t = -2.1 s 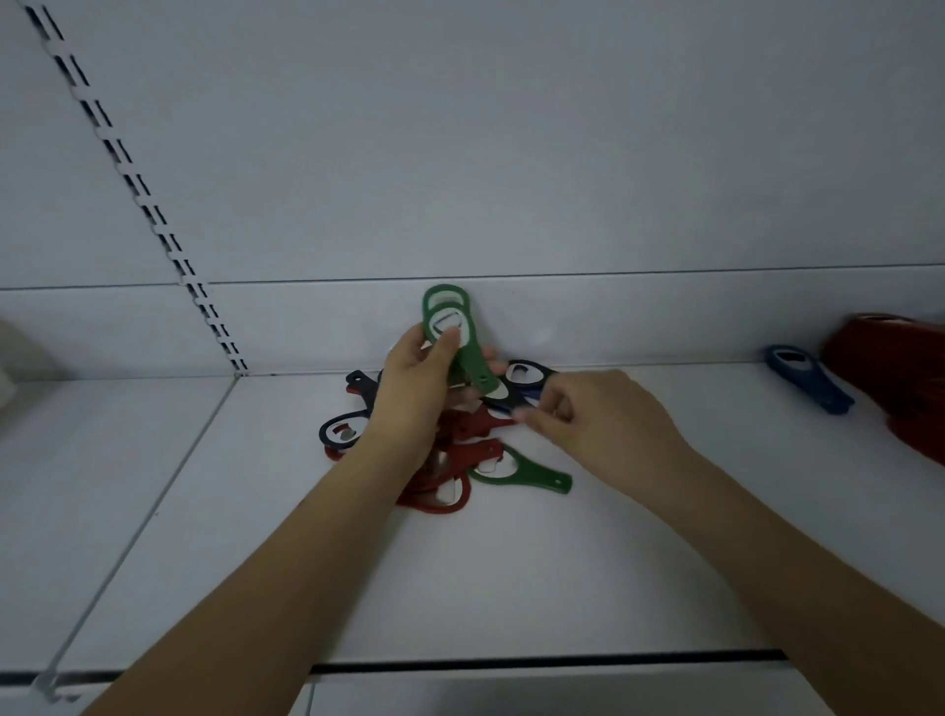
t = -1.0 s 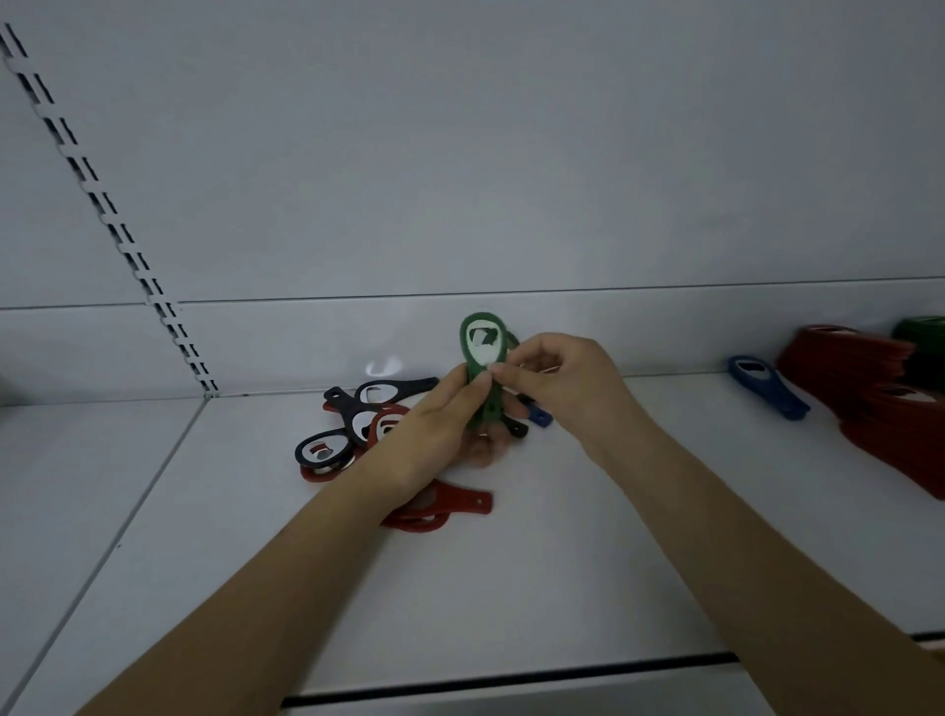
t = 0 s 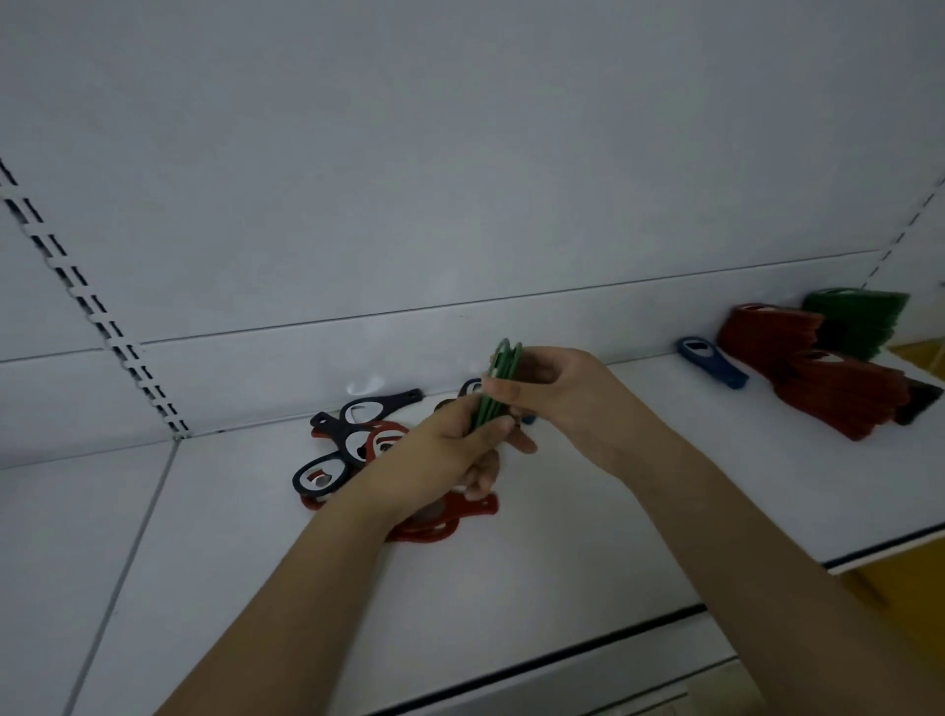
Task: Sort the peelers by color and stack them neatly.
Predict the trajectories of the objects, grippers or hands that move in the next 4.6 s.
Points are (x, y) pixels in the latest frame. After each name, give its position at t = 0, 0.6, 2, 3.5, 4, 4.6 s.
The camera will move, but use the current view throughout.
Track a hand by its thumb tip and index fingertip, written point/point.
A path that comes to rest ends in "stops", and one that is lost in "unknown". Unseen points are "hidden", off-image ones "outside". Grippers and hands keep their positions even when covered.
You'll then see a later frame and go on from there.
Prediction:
bunch of green peelers: (498, 384) (617, 389) outside hidden hidden hidden
black peeler: (322, 475) (322, 475) (322, 475) (322, 475) (318, 474) (306, 451)
black peeler: (472, 388) (472, 388) (472, 388) (472, 388) (484, 389) (469, 415)
left hand: (508, 413)/(520, 429) (648, 480)/(640, 457) (684, 399)/(662, 379) (643, 445)/(646, 428) (343, 447)/(310, 430) (332, 459)/(302, 427)
right hand: (486, 383)/(489, 379) (619, 404)/(628, 374) outside (690, 264)/(686, 249) (489, 403)/(504, 396) (472, 437)/(485, 416)

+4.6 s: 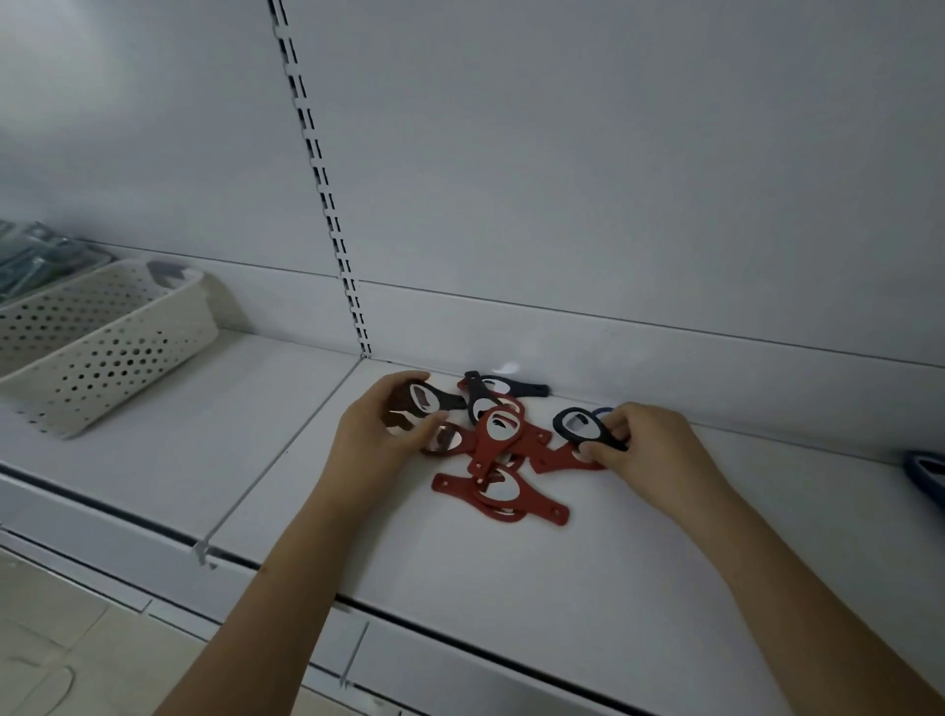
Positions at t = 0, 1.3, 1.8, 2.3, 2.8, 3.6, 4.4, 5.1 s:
black peeler: (478, 397) (468, 385) (450, 357) hidden hidden hidden hidden hidden
stack of black peelers: hidden (408, 377) (436, 383) (418, 357) (421, 369) (420, 365) (598, 375) outside
left hand: (443, 412)/(431, 379) (392, 342)/(412, 335) (419, 345)/(447, 341) (396, 330)/(415, 321) (415, 345)/(429, 324) (416, 349)/(429, 329) (508, 383)/(525, 370) (924, 565)/(921, 522)
right hand: (575, 449)/(597, 435) (459, 404)/(486, 391) (447, 364)/(453, 361) (525, 382)/(518, 372) (505, 401)/(516, 390) (432, 389)/(447, 378) (594, 425)/(637, 434) outside

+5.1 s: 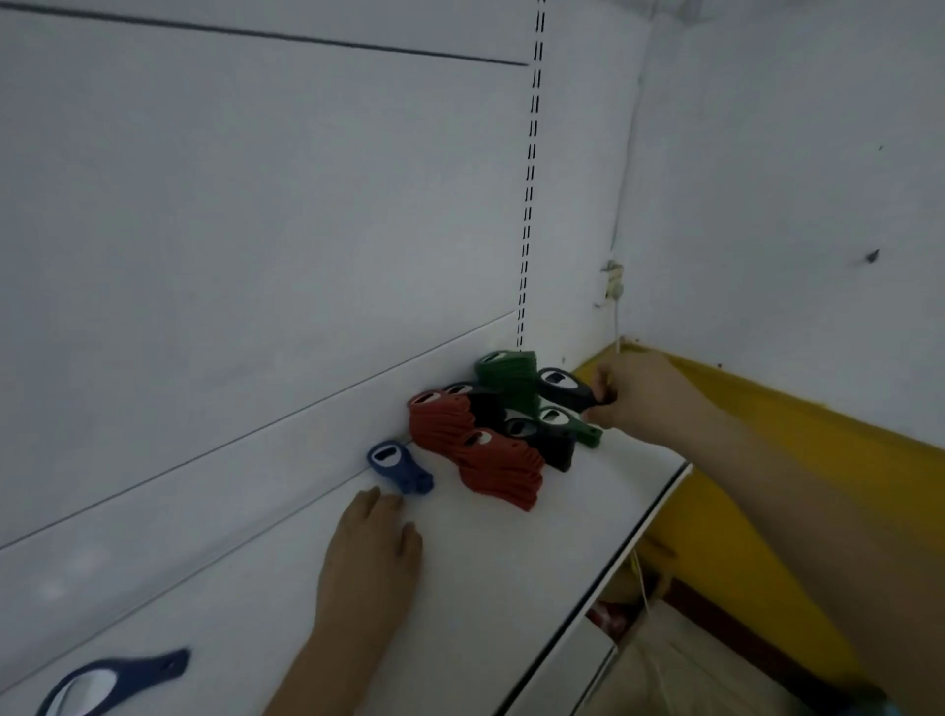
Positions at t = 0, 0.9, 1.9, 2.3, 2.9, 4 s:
stack of black peelers: (567, 390) (536, 419) (535, 424) (535, 424) hidden hidden
left hand: (407, 530)/(395, 498) (408, 529)/(397, 489) (407, 524)/(398, 499) (331, 632)/(347, 589) outside outside
right hand: (581, 414)/(601, 402) (549, 427)/(562, 407) (561, 415)/(558, 350) (251, 444)/(262, 421) outside outside

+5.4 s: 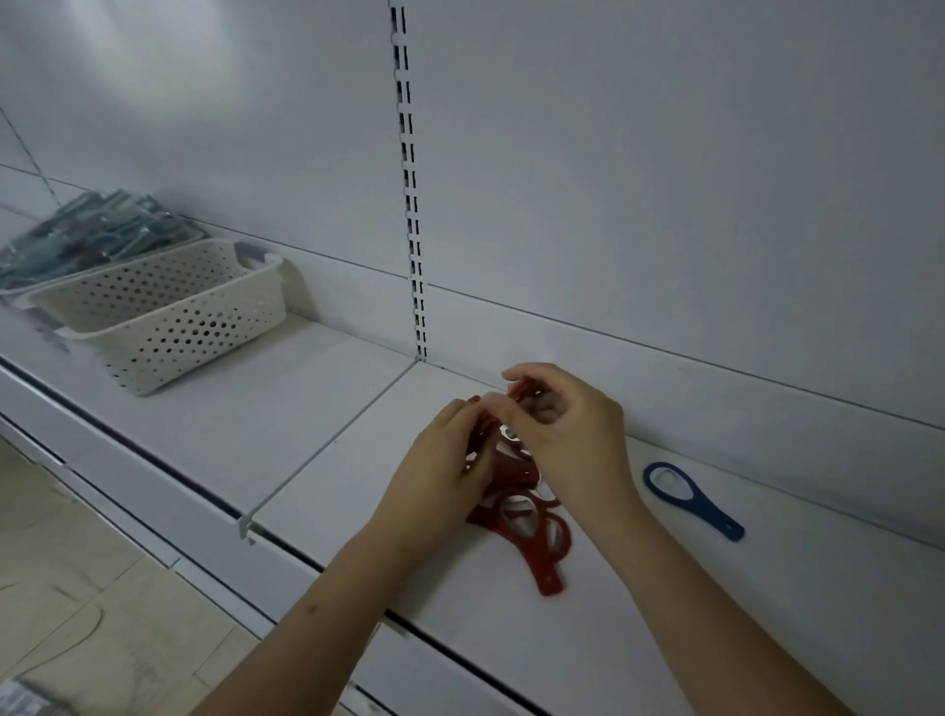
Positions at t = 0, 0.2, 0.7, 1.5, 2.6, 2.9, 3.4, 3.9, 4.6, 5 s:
red peeler: (486, 469) (486, 469) (483, 466) (433, 484) (416, 395) hidden hidden hidden hidden hidden
red peeler: hidden (533, 480) (533, 480) (533, 480) (533, 480) (528, 476) (514, 484) (493, 407) hidden hidden
red peeler: (504, 423) (504, 423) (504, 423) (504, 423) (504, 423) (504, 423) (504, 423) (504, 423) (500, 417) (489, 386)
stack of red peelers: (499, 418) (439, 384) (399, 395) (378, 387) (414, 402) (401, 397) (415, 400) (431, 394) (421, 387) (423, 387)
left hand: (493, 429)/(507, 413) (460, 388)/(452, 409) (424, 394)/(420, 385) (402, 397)/(403, 375) (441, 400)/(451, 396) (421, 373)/(433, 387) (437, 408)/(443, 382) (451, 410)/(458, 385) (443, 402)/(444, 387) (444, 402)/(444, 371)
right hand: (486, 395)/(501, 376) (499, 383)/(511, 350) (477, 479)/(492, 463) (417, 503)/(446, 472) (437, 380)/(449, 372) (520, 460)/(550, 455) (521, 486)/(552, 474) (498, 370)/(508, 376) (491, 430)/(518, 406) (507, 359)/(498, 350)

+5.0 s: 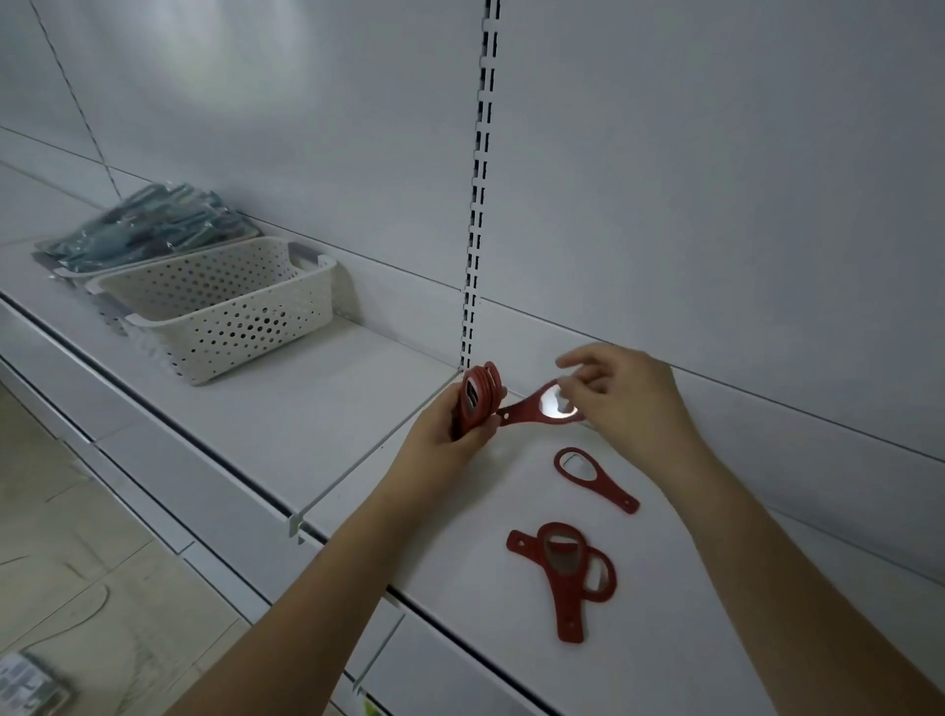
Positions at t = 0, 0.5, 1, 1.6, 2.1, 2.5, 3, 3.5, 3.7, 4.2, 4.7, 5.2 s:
red peeler: (592, 477) (589, 473) (554, 410) hidden hidden hidden hidden hidden hidden hidden hidden hidden
stack of red peelers: (477, 400) (470, 407) (466, 410) (469, 420) (488, 419) (506, 409) (595, 443) (587, 439) (579, 426) (608, 442) outside outside
left hand: (497, 417)/(498, 386) (503, 426)/(498, 419) (500, 419)/(496, 417) (508, 440)/(513, 437) (509, 459)/(509, 452) (524, 459)/(516, 471) (601, 468)/(591, 358) (620, 459)/(607, 417) (603, 427)/(590, 403) (603, 379)/(614, 412) outside outside
right hand: (565, 379)/(556, 370) (576, 489)/(610, 469) (563, 420)/(560, 420) (454, 409)/(459, 328) (439, 446)/(449, 379) (463, 433)/(468, 415) (555, 466)/(561, 447) (550, 470)/(553, 443) (561, 460)/(588, 422) (585, 471)/(633, 473) outside unknown

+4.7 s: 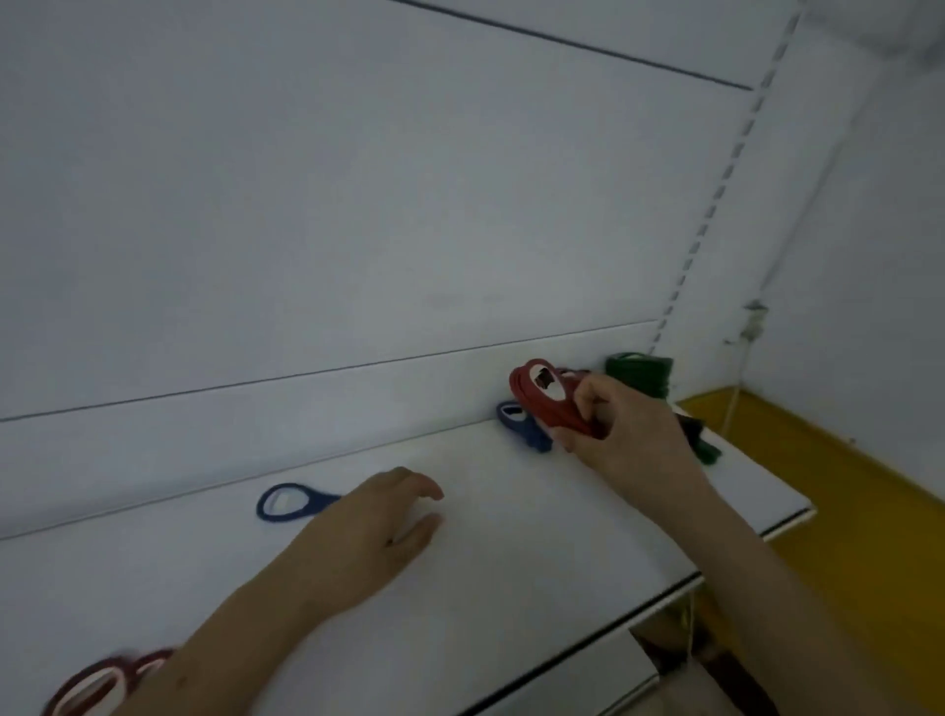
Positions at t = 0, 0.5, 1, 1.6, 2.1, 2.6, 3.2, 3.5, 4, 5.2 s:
stack of red peelers: (554, 400) (709, 485) (692, 511) (688, 514) stops
red peeler: (92, 691) (92, 691) (92, 691) (92, 691) (92, 691) (110, 693) (165, 583) (198, 524) (205, 515) (618, 411)
red peeler: (152, 663) (152, 663) (152, 663) (152, 663) (152, 663) (116, 679) (171, 574) (196, 523) (233, 502) (613, 414)
left hand: (444, 514)/(447, 493) (526, 508)/(516, 467) (519, 510)/(520, 472) (518, 511)/(519, 473) (312, 477)/(327, 483) outside (56, 652)/(42, 667) (88, 614)/(77, 620) (136, 578)/(122, 572) (497, 545)/(512, 522)
right hand: (547, 433)/(585, 423) (714, 515)/(752, 499) (696, 530)/(718, 506) (691, 538)/(713, 512) (424, 497)/(432, 478) outside/(143, 677) (147, 635)/(142, 631) (137, 582)/(130, 579) (184, 530)/(240, 464) (609, 435)/(628, 391)

